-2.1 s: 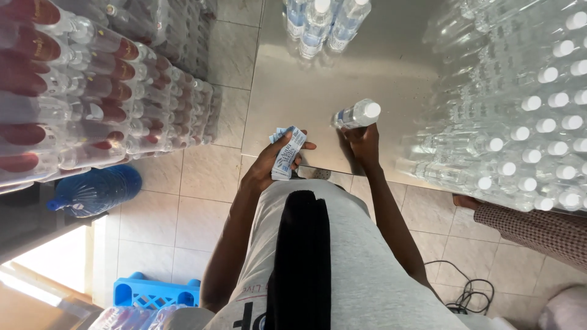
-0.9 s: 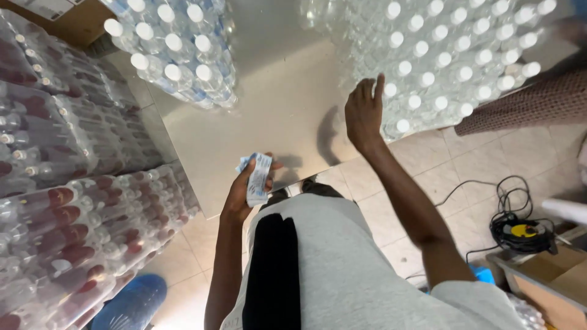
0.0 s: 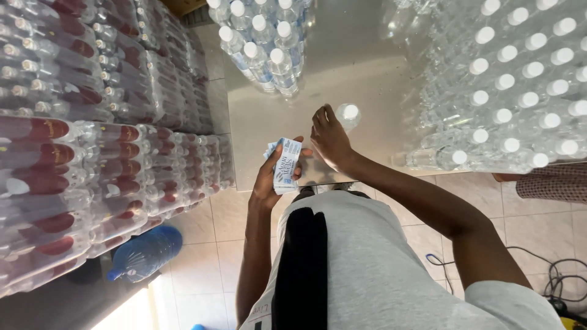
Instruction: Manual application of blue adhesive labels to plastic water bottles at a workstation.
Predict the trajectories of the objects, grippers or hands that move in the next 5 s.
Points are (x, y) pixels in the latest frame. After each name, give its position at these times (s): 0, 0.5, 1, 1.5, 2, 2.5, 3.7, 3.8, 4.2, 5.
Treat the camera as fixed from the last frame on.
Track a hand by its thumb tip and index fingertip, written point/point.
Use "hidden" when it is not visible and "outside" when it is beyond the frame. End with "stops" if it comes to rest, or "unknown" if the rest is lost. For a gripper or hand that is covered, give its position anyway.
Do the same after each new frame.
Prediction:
stack of blue and white labels: (286, 165) (307, 167) (312, 163) (306, 159) (300, 163) (294, 163) (288, 167) (286, 167) (270, 175) (248, 191)
clear white-capped water bottle: (348, 117) (348, 117) (348, 117) (348, 117) (348, 117) (348, 117) (341, 119) (341, 118) (331, 100) (303, 68)
single blue and white label: hidden hidden (325, 152) (340, 120) (354, 121) (347, 113) (338, 121) (337, 121) (328, 104) (303, 76)
left hand: (279, 146)/(300, 139) (306, 145)/(325, 149) (316, 140)/(333, 152) (302, 140)/(324, 135) (297, 144)/(317, 139) (288, 144)/(309, 139) (282, 150)/(302, 143) (279, 150)/(299, 144) (261, 159)/(281, 150) (239, 176)/(256, 165)
right hand: (327, 136)/(322, 127) (312, 160)/(312, 141) (332, 152)/(334, 133) (346, 113)/(348, 107) (363, 105)/(363, 98) (351, 99)/(349, 93) (337, 131)/(350, 106) (336, 131)/(349, 107) (327, 116)/(337, 93) outside

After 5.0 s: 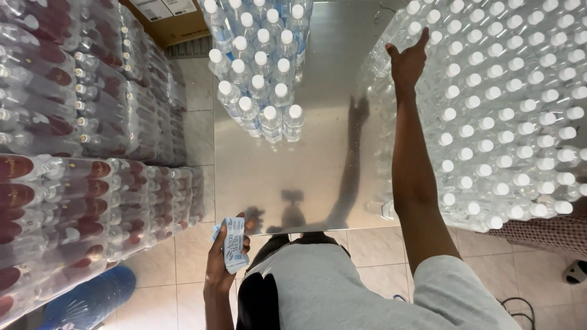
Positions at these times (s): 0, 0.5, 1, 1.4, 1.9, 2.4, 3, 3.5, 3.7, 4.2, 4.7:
stack of blue and white labels: (234, 243) (263, 218) (310, 210) (320, 217) (304, 213) (291, 221) (281, 228) (260, 238) (249, 238) (223, 243) (261, 225)
clear white-capped water bottle: (396, 48) (377, 84) (341, 170) (338, 173) (338, 173) (338, 173) (334, 165) (314, 161) (287, 158) (235, 135) (236, 138)
single blue and white label: hidden hidden hidden (331, 204) (342, 176) (341, 171) (332, 168) (310, 164) (286, 162) (240, 140) (240, 143)
left hand: (225, 227)/(242, 215) (256, 202)/(276, 194) (310, 188)/(333, 190) (323, 200)/(340, 212) (305, 193)/(322, 192) (289, 205)/(306, 200) (280, 211)/(296, 205) (256, 222)/(273, 213) (244, 222)/(262, 213) (215, 226)/(235, 214) (261, 206)/(279, 204)
right hand: (387, 43)/(428, 27) (368, 80)/(392, 72) (336, 180)/(355, 157) (328, 214)/(332, 191) (354, 179)/(356, 170) (351, 177)/(353, 158) (325, 178)/(343, 154) (305, 178)/(316, 158) (277, 174)/(284, 158) (238, 155)/(253, 134) (365, 228)/(383, 225)

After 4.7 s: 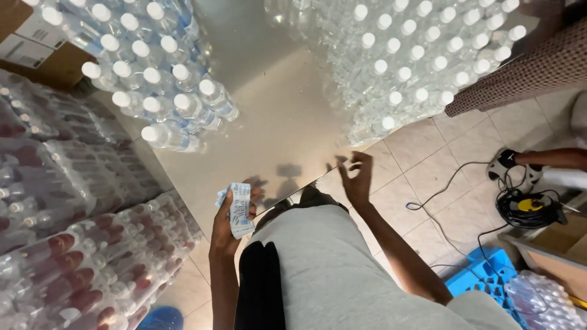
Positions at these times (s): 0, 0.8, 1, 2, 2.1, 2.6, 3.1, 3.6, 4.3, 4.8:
stack of blue and white labels: (239, 209) (262, 199) (261, 196) (276, 192) (272, 195) (262, 190) (256, 196) (248, 209) (226, 222) (266, 189)
clear white-capped water bottle: (370, 131) (274, 141) (266, 143) (266, 143) (266, 143) (266, 143) (266, 143) (267, 139) (196, 137) (196, 137)
single blue and white label: hidden hidden hidden (276, 182) (276, 180) (265, 141) (267, 136) (267, 143) (203, 140) (203, 140)
left hand: (229, 192)/(247, 181) (249, 172)/(280, 172) (249, 180)/(273, 164) (270, 176)/(289, 178) (266, 171)/(288, 175) (248, 174)/(269, 161) (243, 182)/(262, 167) (234, 195)/(252, 180) (210, 208)/(229, 192) (261, 170)/(279, 164)
right hand: (339, 163)/(353, 151) (270, 154)/(281, 126) (283, 146)/(291, 124) (284, 172)/(279, 156) (285, 169)/(280, 155) (271, 128)/(273, 126) (279, 149)/(276, 117) (272, 155)/(274, 128) (221, 151)/(219, 127) (349, 122)/(386, 117)

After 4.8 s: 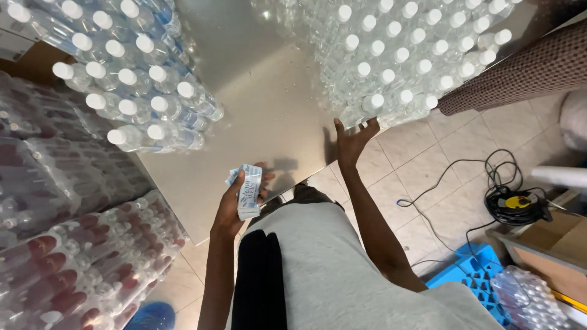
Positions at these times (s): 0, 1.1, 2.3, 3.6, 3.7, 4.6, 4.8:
stack of blue and white labels: (248, 190) (279, 180) (241, 202) (223, 219) (221, 218) (252, 188) (256, 186)
clear white-capped water bottle: (360, 112) (267, 140) (267, 140) (223, 130) (207, 130) (196, 128) (196, 128)
clear white-capped water bottle: hidden hidden hidden hidden hidden (308, 104) (274, 131)
single blue and white label: hidden hidden (264, 141) (227, 137) (213, 134) (204, 133) (204, 133)
left hand: (241, 171)/(262, 164) (278, 162)/(289, 173) (231, 187)/(248, 175) (210, 206)/(230, 192) (208, 204)/(227, 191) (241, 171)/(263, 160) (245, 167)/(271, 159)
right hand: (334, 120)/(371, 115) (289, 177)/(287, 159) (267, 128)/(261, 123) (221, 152)/(225, 127) (216, 148)/(213, 116) (295, 119)/(315, 106) (267, 144)/(280, 123)

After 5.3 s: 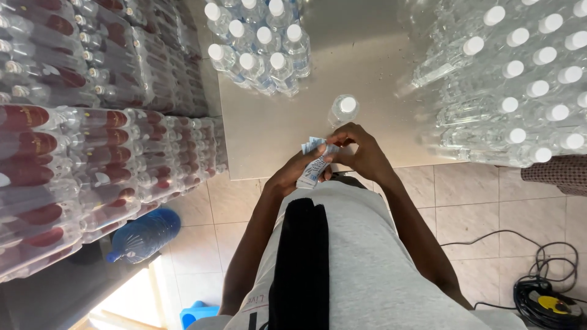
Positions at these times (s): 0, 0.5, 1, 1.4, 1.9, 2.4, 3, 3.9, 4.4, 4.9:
stack of blue and white labels: (315, 164) (318, 165) (304, 161) (293, 166) (288, 167) (273, 168) (284, 167) (319, 164) (322, 172) (305, 167)
clear white-capped water bottle: (344, 111) (344, 111) (344, 111) (344, 111) (340, 111) (323, 95) (306, 76) stops
clear white-capped water bottle: (442, 64) (442, 64) (442, 64) (442, 64) (442, 64) (442, 64) (447, 61) (339, 122) stops
single blue and white label: hidden (329, 155) (346, 112) (342, 109) (335, 113) (321, 100) (307, 83) stops
single blue and white label: hidden hidden hidden hidden hidden hidden hidden hidden (336, 161) (341, 125)
left hand: (325, 144)/(336, 155) (327, 146)/(345, 153) (304, 142)/(324, 140) (291, 148)/(311, 145) (288, 149)/(307, 146) (268, 151)/(288, 146) (282, 148)/(303, 146) (321, 146)/(344, 155) (331, 154)/(346, 165) (305, 148)/(329, 149)
right hand: (326, 159)/(329, 138) (337, 152)/(344, 145) (356, 103)/(356, 96) (347, 124)/(356, 95) (331, 125)/(350, 99) (317, 113)/(327, 92) (413, 64)/(463, 62) (352, 151)/(354, 137) (342, 157)/(347, 141) (347, 114)/(349, 107)

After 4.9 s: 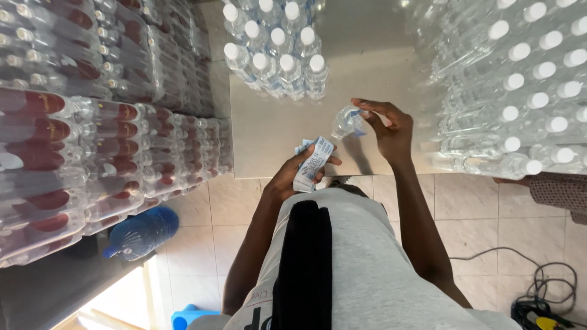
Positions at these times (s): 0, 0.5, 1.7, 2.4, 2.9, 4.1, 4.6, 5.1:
stack of blue and white labels: (312, 164) (306, 163) (262, 170) (270, 159) (279, 166) (316, 160) stops
clear white-capped water bottle: (346, 123) (346, 123) (282, 121) (257, 97) stops
clear white-capped water bottle: hidden hidden hidden hidden hidden (456, 143) (428, 124) (414, 92)
clear white-capped water bottle: hidden hidden hidden hidden hidden (433, 129) (400, 120) (372, 109)
clear white-capped water bottle: hidden hidden hidden hidden hidden (469, 112) (415, 94) (371, 81)
single blue and white label: (350, 121) (348, 119) (285, 127) (263, 102) stops
left hand: (313, 145)/(335, 148) (304, 147)/(327, 146) (256, 154)/(277, 151) (263, 140)/(284, 140) (273, 149)/(293, 147) (318, 141)/(335, 146) stops
right hand: (356, 113)/(358, 106) (354, 134)/(361, 112) (282, 135)/(291, 112) (425, 75)/(468, 67) (443, 44)/(474, 58) (429, 150)/(459, 125) (403, 139)/(421, 107) (393, 108)/(415, 99)

